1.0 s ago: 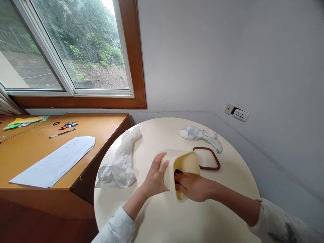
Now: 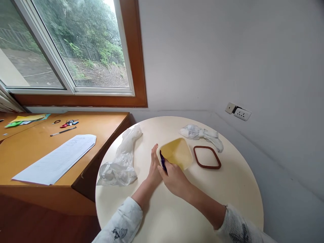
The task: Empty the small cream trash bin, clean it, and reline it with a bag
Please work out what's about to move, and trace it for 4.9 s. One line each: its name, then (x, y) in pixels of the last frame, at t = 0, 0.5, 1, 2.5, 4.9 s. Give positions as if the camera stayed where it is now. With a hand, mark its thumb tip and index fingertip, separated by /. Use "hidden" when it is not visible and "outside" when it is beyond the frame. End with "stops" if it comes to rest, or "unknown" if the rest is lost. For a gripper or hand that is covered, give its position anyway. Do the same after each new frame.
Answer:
purple cleaning cloth: (163, 162) (169, 169) hidden (168, 163) (171, 160)
left hand: (169, 163)/(158, 147) (173, 167)/(159, 146) stops
right hand: (160, 166)/(159, 164) (176, 175)/(175, 181) unknown

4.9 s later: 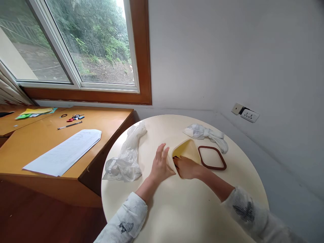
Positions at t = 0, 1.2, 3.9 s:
small cream trash bin: (182, 158) (180, 154) (179, 153)
right hand: (176, 168)/(173, 169) (176, 169)/(177, 175) (170, 168)/(170, 167)

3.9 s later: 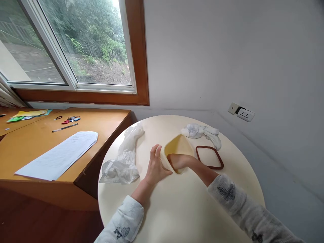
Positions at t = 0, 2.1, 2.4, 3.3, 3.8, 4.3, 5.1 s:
small cream trash bin: (176, 153) (166, 149) (165, 149) (161, 151) (165, 152) stops
purple cleaning cloth: hidden (183, 136) (171, 133) (148, 140) (148, 148) (157, 161) (189, 150)
left hand: (172, 169)/(161, 146) (170, 166)/(151, 143) (170, 166)/(152, 143) (167, 164)/(149, 142) (168, 166)/(156, 143) (167, 167)/(154, 143) (169, 166)/(157, 143)
right hand: (168, 169)/(168, 168) (182, 138)/(180, 144) (172, 135)/(171, 135) (150, 139)/(146, 135) (152, 151)/(141, 154) (164, 165)/(150, 170) (191, 145)/(189, 152)

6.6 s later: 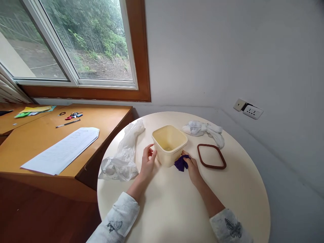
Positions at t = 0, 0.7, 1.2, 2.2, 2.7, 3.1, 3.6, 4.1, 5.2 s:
purple cleaning cloth: (182, 163) (195, 183) (200, 185) (199, 174) (215, 167) (209, 166) (197, 183) (193, 202) (172, 164)
brown bin rim ring: (212, 156) (212, 156) (212, 156) (212, 156) (212, 156) (212, 156) (199, 166) (184, 179) (182, 184)
left hand: (156, 151)/(154, 145) (154, 150)/(155, 147) (154, 150)/(154, 147) (152, 151)/(152, 151) (164, 165)/(166, 165) (170, 167)/(173, 163) (174, 159)/(176, 158) (177, 168)/(176, 161) (169, 176)/(171, 169)
right hand: (184, 157)/(180, 150) (192, 173)/(194, 179) (201, 175)/(200, 176) (204, 179)/(198, 175) (215, 162)/(213, 158) (207, 167)/(206, 165) (193, 179)/(193, 181) (187, 189)/(182, 184) (175, 173)/(167, 161)

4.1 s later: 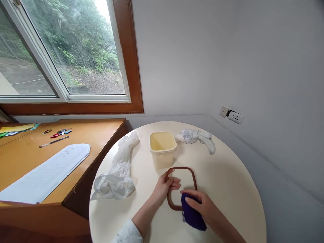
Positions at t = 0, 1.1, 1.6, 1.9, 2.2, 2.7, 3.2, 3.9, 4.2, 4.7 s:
purple cleaning cloth: (192, 211) (170, 175) (163, 186) (166, 192) (168, 196) (175, 210) (202, 178) (171, 176) (178, 178) (184, 178)
brown bin rim ring: (182, 188) (180, 194) (179, 189) (180, 189) (180, 189) (179, 186) (180, 190) (180, 193) stops
left hand: (175, 178)/(174, 171) (167, 187)/(169, 180) (165, 178)/(170, 170) (170, 177)/(171, 169) (170, 176)/(171, 169) (168, 175)/(171, 170) (169, 185)/(172, 171) (169, 191)/(173, 175) (169, 193)/(175, 173) (169, 191)/(173, 171)
right hand: (186, 198)/(181, 194) (173, 183)/(165, 172) (168, 191)/(158, 193) (171, 198)/(162, 202) (173, 203)/(163, 207) (184, 211)/(175, 213) (205, 172)/(203, 170) (176, 181)/(165, 171) (185, 177)/(175, 169) (189, 178)/(184, 167)

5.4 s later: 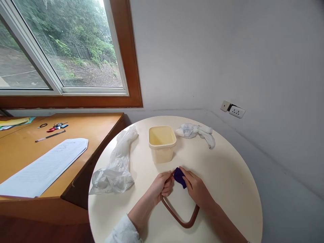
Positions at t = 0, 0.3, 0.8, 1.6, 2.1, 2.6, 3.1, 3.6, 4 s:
purple cleaning cloth: (180, 178) (180, 175) (186, 172) (188, 171) (184, 174) (185, 170) (188, 168) (191, 167) (190, 166)
brown bin rim ring: (180, 200) (180, 195) (178, 186) (179, 182) (179, 191) (178, 186) (179, 178) (179, 172) (178, 170)
left hand: (173, 169)/(172, 180) (171, 167)/(169, 179) (163, 169)/(162, 181) (162, 165)/(164, 178) (168, 169)/(169, 177) (167, 168)/(170, 176) (165, 165)/(168, 172) (164, 165)/(167, 170) (163, 166)/(166, 170)
right hand: (186, 177)/(178, 166) (186, 176)/(180, 165) (190, 171)/(185, 164) (192, 169)/(187, 165) (187, 173)/(183, 168) (189, 171)/(185, 164) (193, 169)/(189, 162) (195, 168)/(192, 161) (192, 169)/(189, 163)

